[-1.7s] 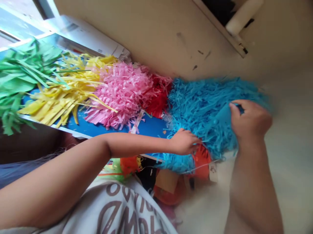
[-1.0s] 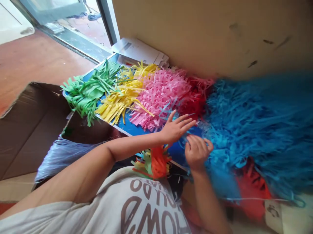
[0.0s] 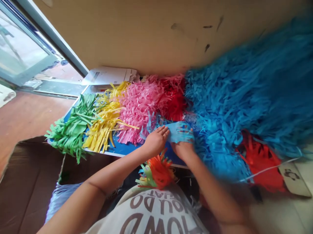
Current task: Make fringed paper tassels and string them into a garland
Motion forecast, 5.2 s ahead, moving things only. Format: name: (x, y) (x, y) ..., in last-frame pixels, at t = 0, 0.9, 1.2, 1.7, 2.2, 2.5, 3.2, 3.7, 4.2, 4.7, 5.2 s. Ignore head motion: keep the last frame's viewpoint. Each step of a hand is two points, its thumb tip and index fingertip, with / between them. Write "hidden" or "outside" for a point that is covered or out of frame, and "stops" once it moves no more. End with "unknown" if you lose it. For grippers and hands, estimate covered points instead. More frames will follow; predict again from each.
left hand: (165, 142)/(170, 132) (165, 134)/(165, 133) (165, 132)/(163, 132) (165, 132)/(163, 132) (168, 136)/(167, 137) (166, 138)/(166, 136) (164, 136)/(164, 137) (165, 135)/(163, 137) (165, 133)/(161, 134) (167, 137)/(166, 137) (166, 136)/(167, 133)
right hand: (171, 139)/(170, 133) (181, 135)/(180, 136) (179, 134)/(180, 135) (179, 133)/(182, 135) (177, 139)/(175, 138) (178, 134)/(177, 136) (181, 137)/(182, 138) (180, 136)/(181, 140) (180, 134)/(184, 138) (174, 136)/(174, 139) (173, 134)/(172, 133)

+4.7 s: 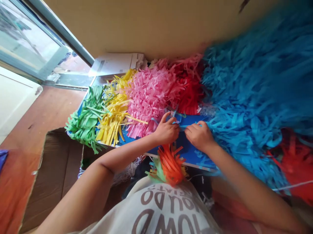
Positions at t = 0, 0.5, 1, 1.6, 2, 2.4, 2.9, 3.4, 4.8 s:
left hand: (178, 132)/(178, 132) (177, 131)/(178, 127) (175, 131)/(178, 126) (173, 127)/(175, 127) (177, 127)/(178, 128) (174, 131)/(177, 131) (177, 128)/(174, 129) (180, 132)/(181, 134) (178, 130)/(176, 130)
right hand: (187, 131)/(187, 134) (186, 129)/(184, 128) (185, 128)/(185, 128) (182, 127)/(182, 128) (188, 127)/(188, 130) (196, 134)/(197, 135) (197, 131)/(198, 135) (194, 132)/(193, 132) (196, 133)/(198, 135)

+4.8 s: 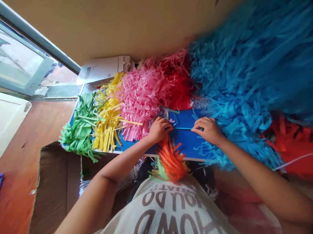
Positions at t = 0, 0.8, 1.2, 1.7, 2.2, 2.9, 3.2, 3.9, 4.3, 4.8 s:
blue fringed paper sheet: (182, 129) (181, 128) (180, 126) (183, 143) (185, 140) (168, 140) (170, 149) (176, 157) (175, 152) (178, 153)
left hand: (173, 128)/(172, 128) (179, 131)/(180, 130) (177, 127)/(180, 126) (183, 142)/(183, 138) (185, 143)/(186, 138) (176, 126)/(177, 127) (179, 137)/(180, 133) (186, 148)/(186, 146) (185, 150)/(185, 148) (190, 153)/(193, 150)
right hand: (192, 127)/(193, 130) (186, 128)/(186, 130) (183, 125)/(181, 128) (186, 142)/(188, 139) (188, 135)/(189, 138) (199, 114)/(199, 117) (186, 136)/(185, 133) (191, 145)/(192, 142) (191, 146)/(194, 140) (197, 146)/(196, 143)

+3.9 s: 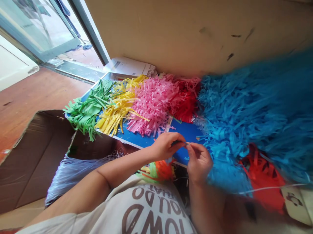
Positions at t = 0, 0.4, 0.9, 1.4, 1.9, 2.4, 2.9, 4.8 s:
blue fringed paper sheet: (172, 153) (172, 150) (173, 151) (167, 150) (160, 149) (164, 152) (165, 153) (159, 163)
white garland string: (271, 188) (271, 188) (271, 188) (271, 188) (259, 185) (259, 185) (258, 187) (196, 161)
left hand: (185, 144)/(185, 144) (184, 146)/(183, 146) (189, 147)/(190, 147) (193, 149)/(195, 148) (189, 144)/(184, 143) (190, 143)/(189, 142) (191, 145)/(186, 144) (201, 111)/(201, 110)
right hand: (188, 145)/(189, 144) (187, 146)/(191, 144) (193, 147)/(191, 146) (195, 148)/(193, 147) (309, 172)/(306, 172) outside (300, 176)/(295, 182) unknown

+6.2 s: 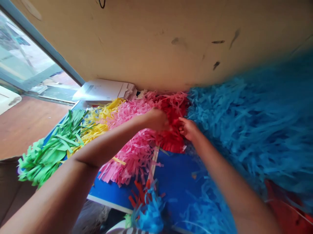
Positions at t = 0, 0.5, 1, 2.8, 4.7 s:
red fringed paper sheet: (173, 125) (173, 122) (173, 123) (170, 113) (167, 167)
left hand: (171, 128)/(167, 128) (173, 117)/(172, 118) (181, 122)/(173, 119) (169, 98)/(166, 102) unknown
right hand: (178, 117)/(178, 120) (170, 128)/(169, 129) (168, 130)/(167, 130) (166, 133)/(169, 124) (188, 188)/(179, 175)

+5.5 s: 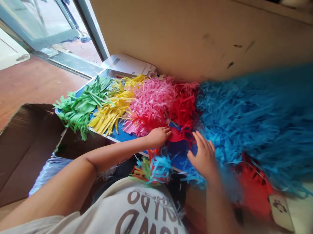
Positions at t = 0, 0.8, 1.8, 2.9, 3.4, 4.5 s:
red fringed paper sheet: (175, 135) (173, 139) (177, 141) (179, 142) (179, 140) (178, 138)
left hand: (167, 139)/(172, 132) (156, 133)/(161, 128) (172, 135)/(171, 134) (176, 141)/(174, 142) (173, 140)/(173, 139) (172, 133)/(167, 134)
right hand: (187, 147)/(187, 134) (185, 149)/(181, 148) (185, 141)/(186, 146) (184, 144)/(185, 142) (181, 145)/(181, 142) (186, 138)/(187, 142)

